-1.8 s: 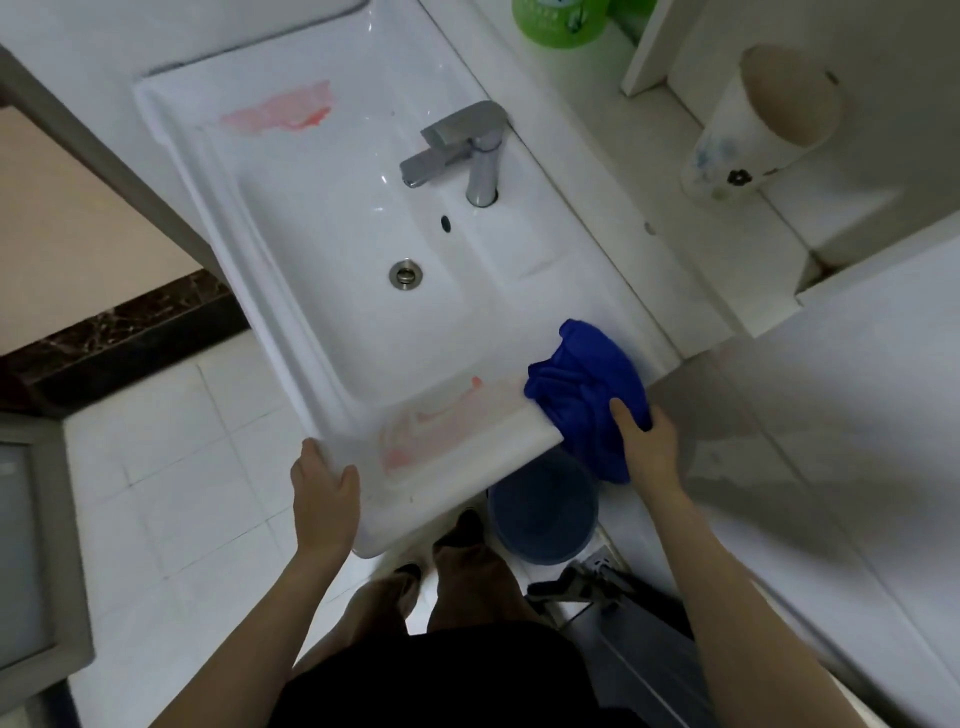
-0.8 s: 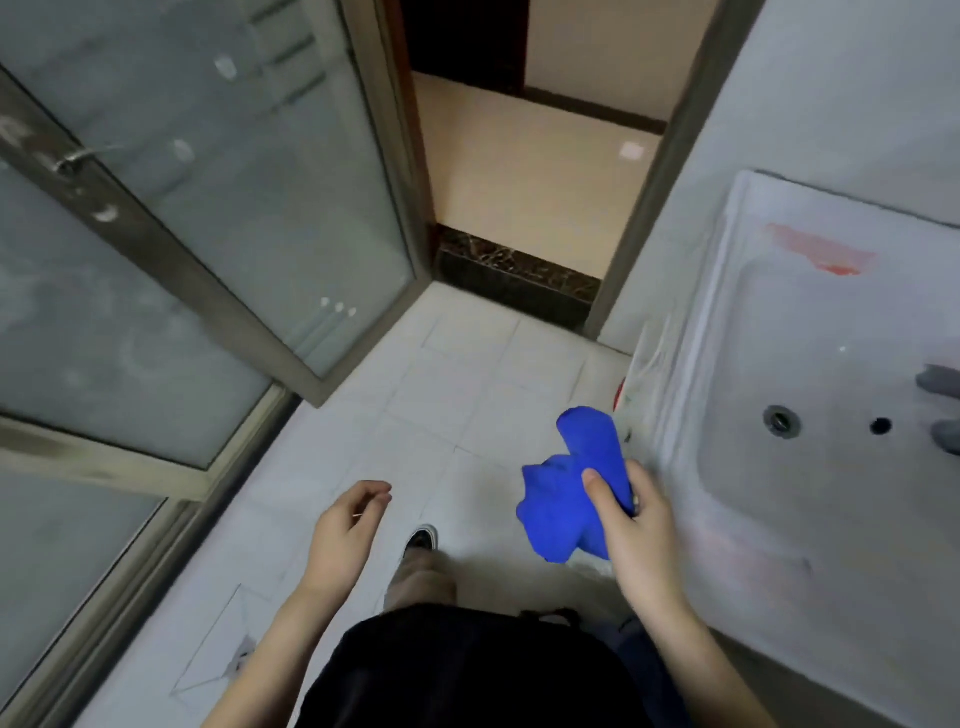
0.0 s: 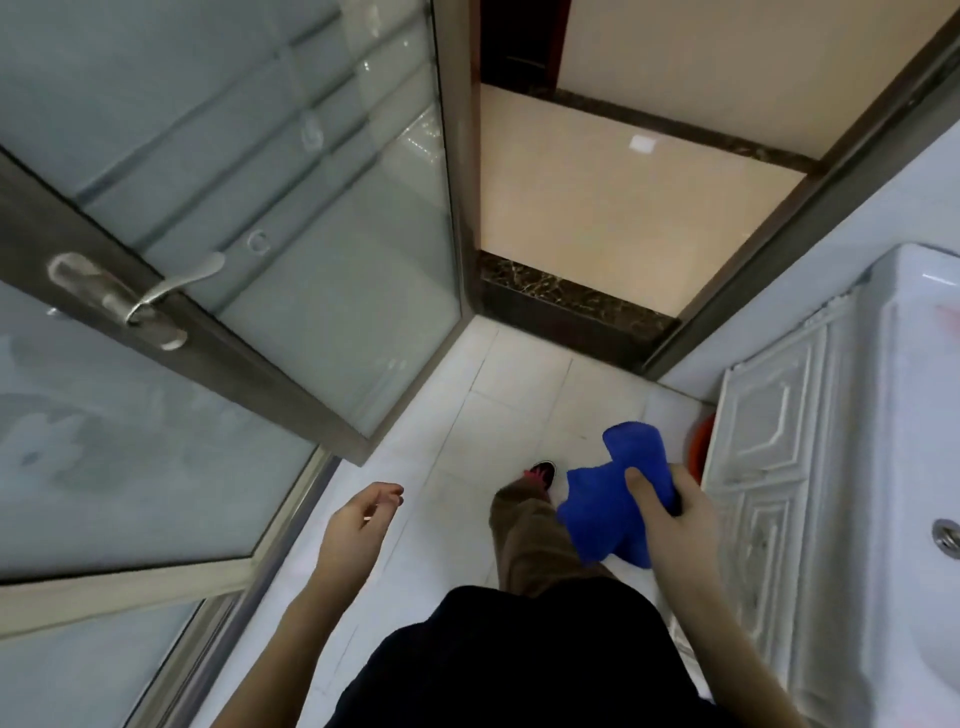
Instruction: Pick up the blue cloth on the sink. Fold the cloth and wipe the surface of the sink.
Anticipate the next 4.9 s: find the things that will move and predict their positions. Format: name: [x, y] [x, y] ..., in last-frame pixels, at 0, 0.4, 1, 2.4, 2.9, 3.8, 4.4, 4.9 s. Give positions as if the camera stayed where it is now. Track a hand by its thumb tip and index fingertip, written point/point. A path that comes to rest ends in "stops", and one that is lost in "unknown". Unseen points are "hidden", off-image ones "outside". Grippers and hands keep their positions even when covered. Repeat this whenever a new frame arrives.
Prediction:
blue cloth: [612, 498] [651, 279] [734, 189] outside outside [940, 524] [950, 526] [948, 533]
left hand: [392, 497]/[408, 492] [493, 277]/[504, 279] [612, 135]/[615, 144] outside outside [957, 499]/outside outside [926, 477]/[926, 481]
right hand: [632, 467]/[635, 486] [670, 267]/[672, 282] [749, 192]/[748, 194] outside outside [951, 564]/[944, 570] outside [920, 569]/[925, 566]

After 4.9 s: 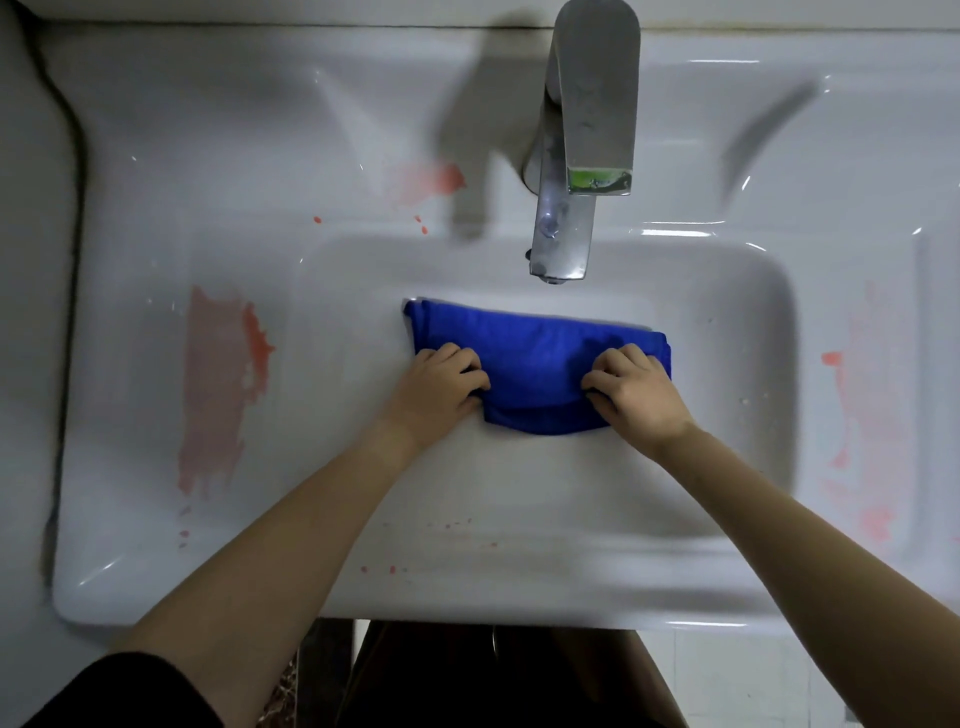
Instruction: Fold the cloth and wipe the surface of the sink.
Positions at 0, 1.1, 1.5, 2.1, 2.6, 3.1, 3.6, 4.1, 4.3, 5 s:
blue cloth: [537, 365] [552, 369] [553, 373] [551, 383] [553, 376] [535, 381] [538, 349] [532, 368] [534, 369] [531, 347]
left hand: [474, 402]/[476, 393] [468, 313]/[470, 310] [461, 324]/[463, 327] [459, 334]/[431, 362] [471, 350]/[454, 367] [465, 341]/[461, 329] [439, 391]/[443, 375] [467, 406]/[468, 380] [454, 414]/[455, 387] [445, 336]/[412, 315]
right hand: [596, 395]/[589, 388] [634, 328]/[633, 332] [647, 330]/[645, 336] [631, 340]/[626, 364] [628, 356]/[633, 375] [612, 352]/[607, 350] [631, 390]/[625, 379] [597, 373]/[594, 356] [613, 379]/[615, 365] [622, 361]/[626, 319]

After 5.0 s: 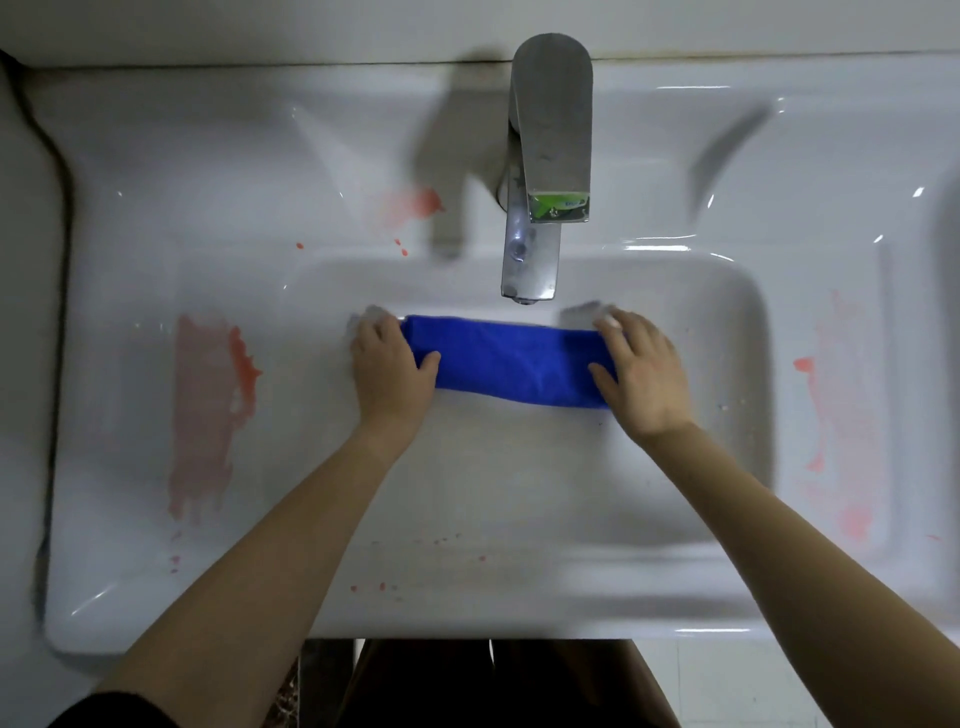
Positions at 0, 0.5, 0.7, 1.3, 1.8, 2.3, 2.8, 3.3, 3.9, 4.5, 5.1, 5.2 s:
blue cloth: [514, 360] [542, 363] [606, 360] [595, 371] [587, 410] [505, 415] [307, 396] [225, 418] [218, 337] [203, 328] [188, 366] [167, 442]
left hand: [429, 353]/[397, 333] [492, 357]/[483, 357] [604, 380]/[581, 375] [532, 391]/[546, 355] [438, 420]/[435, 366] [316, 404]/[317, 372] [128, 469]/[115, 416] [113, 476]/[92, 427] [94, 530]/[72, 479] [99, 612]/[90, 598] [127, 607]/[130, 597] [126, 608]/[135, 605]
right hand: [604, 371]/[607, 330] [620, 364]/[615, 324] [688, 356]/[679, 320] [638, 360]/[643, 327] [556, 389]/[594, 379] [488, 375]/[504, 369] [281, 354]/[312, 344] [204, 423]/[240, 381] [191, 332]/[222, 293] [156, 311]/[195, 271] [141, 360]/[183, 309] [121, 447]/[152, 387]

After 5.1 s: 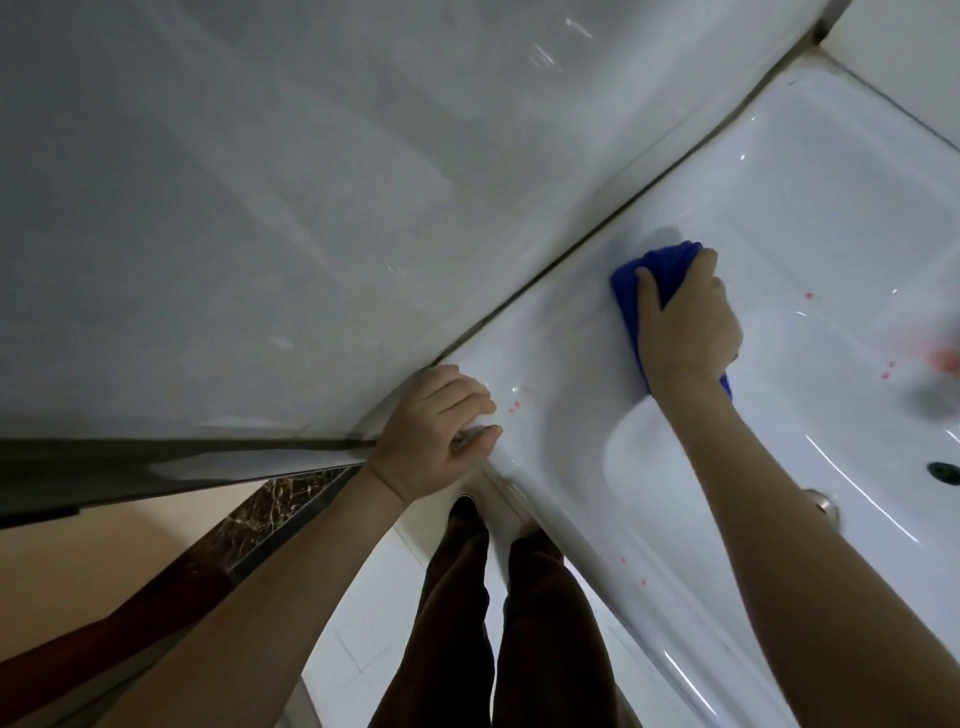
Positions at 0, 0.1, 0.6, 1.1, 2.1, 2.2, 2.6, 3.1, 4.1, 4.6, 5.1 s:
blue cloth: [654, 300] [599, 334] [562, 374] [532, 394] [726, 244] [649, 303] [574, 475] [567, 489] [601, 506] [665, 581] [776, 718]
left hand: [494, 412]/[487, 404] [494, 412]/[482, 411] [492, 413]/[481, 420] [491, 416]/[480, 420] [493, 414]/[489, 413] [492, 415]/[487, 415] [484, 406]/[479, 418] [484, 404]/[473, 422] stops
right hand: [648, 272]/[696, 265] [584, 311]/[629, 292] [543, 351]/[579, 355] [510, 383]/[555, 367] [709, 233]/[753, 220] [629, 298]/[669, 274] [560, 463]/[578, 437] [558, 466]/[586, 451] [587, 496]/[614, 501] [652, 570]/[691, 577] [776, 699]/[818, 714]

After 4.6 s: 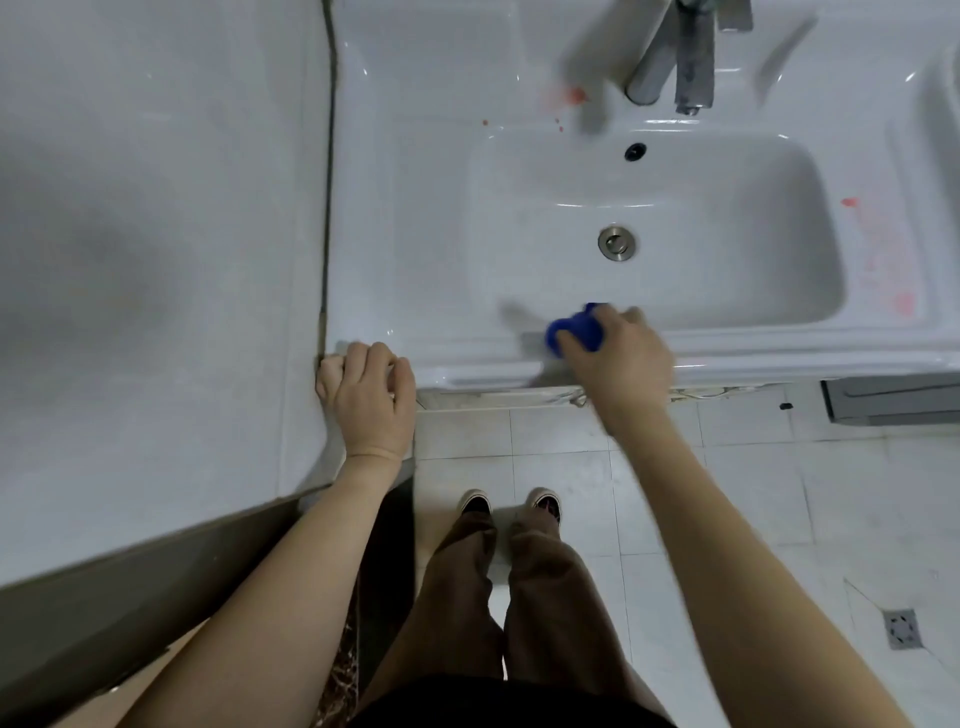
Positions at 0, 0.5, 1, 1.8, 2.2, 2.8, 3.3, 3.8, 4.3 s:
blue cloth: [579, 333] [686, 333] [653, 332] [818, 326] [623, 329] [778, 328] [802, 328] [685, 330] [849, 330]
left hand: [389, 358]/[392, 377] [392, 360]/[393, 377] [527, 354]/[510, 368] [525, 354]/[512, 369] [528, 356]/[510, 371] [531, 355]/[509, 370] [529, 356]/[512, 371] [524, 356]/[509, 375] [518, 355]/[509, 373]
right hand: [566, 333]/[588, 317] [675, 322]/[698, 311] [648, 333]/[658, 321] [818, 324]/[830, 314] [620, 333]/[629, 329] [773, 327]/[784, 321] [798, 323]/[810, 312] [679, 333]/[693, 330] [847, 323]/[859, 314]

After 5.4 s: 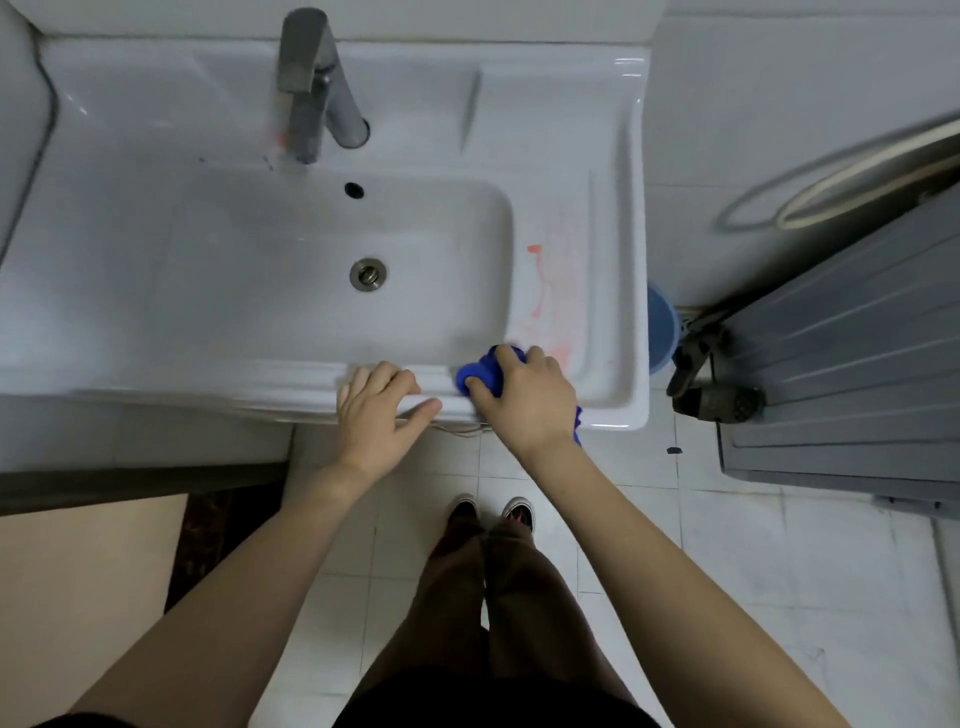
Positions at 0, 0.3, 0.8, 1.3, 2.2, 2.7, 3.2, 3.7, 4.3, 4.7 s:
blue cloth: [489, 375] [598, 366] [597, 365] [585, 244] [519, 223] [514, 273] [506, 334] [509, 342] [528, 176] [518, 305]
left hand: [435, 402]/[412, 405] [440, 400]/[418, 406] [437, 399]/[414, 404] [439, 399]/[418, 400] [438, 399]/[420, 400] [437, 399]/[418, 398] [437, 401]/[418, 398] [438, 401]/[417, 396] [439, 399]/[415, 400] [423, 379]/[412, 395]
right hand: [474, 378]/[494, 363] [590, 371]/[609, 344] [584, 381]/[599, 353] [576, 246]/[594, 223] [505, 232]/[526, 205] [502, 287]/[515, 258] [499, 354]/[503, 322] [499, 359]/[510, 331] [515, 180]/[534, 159] [520, 324]/[516, 293]

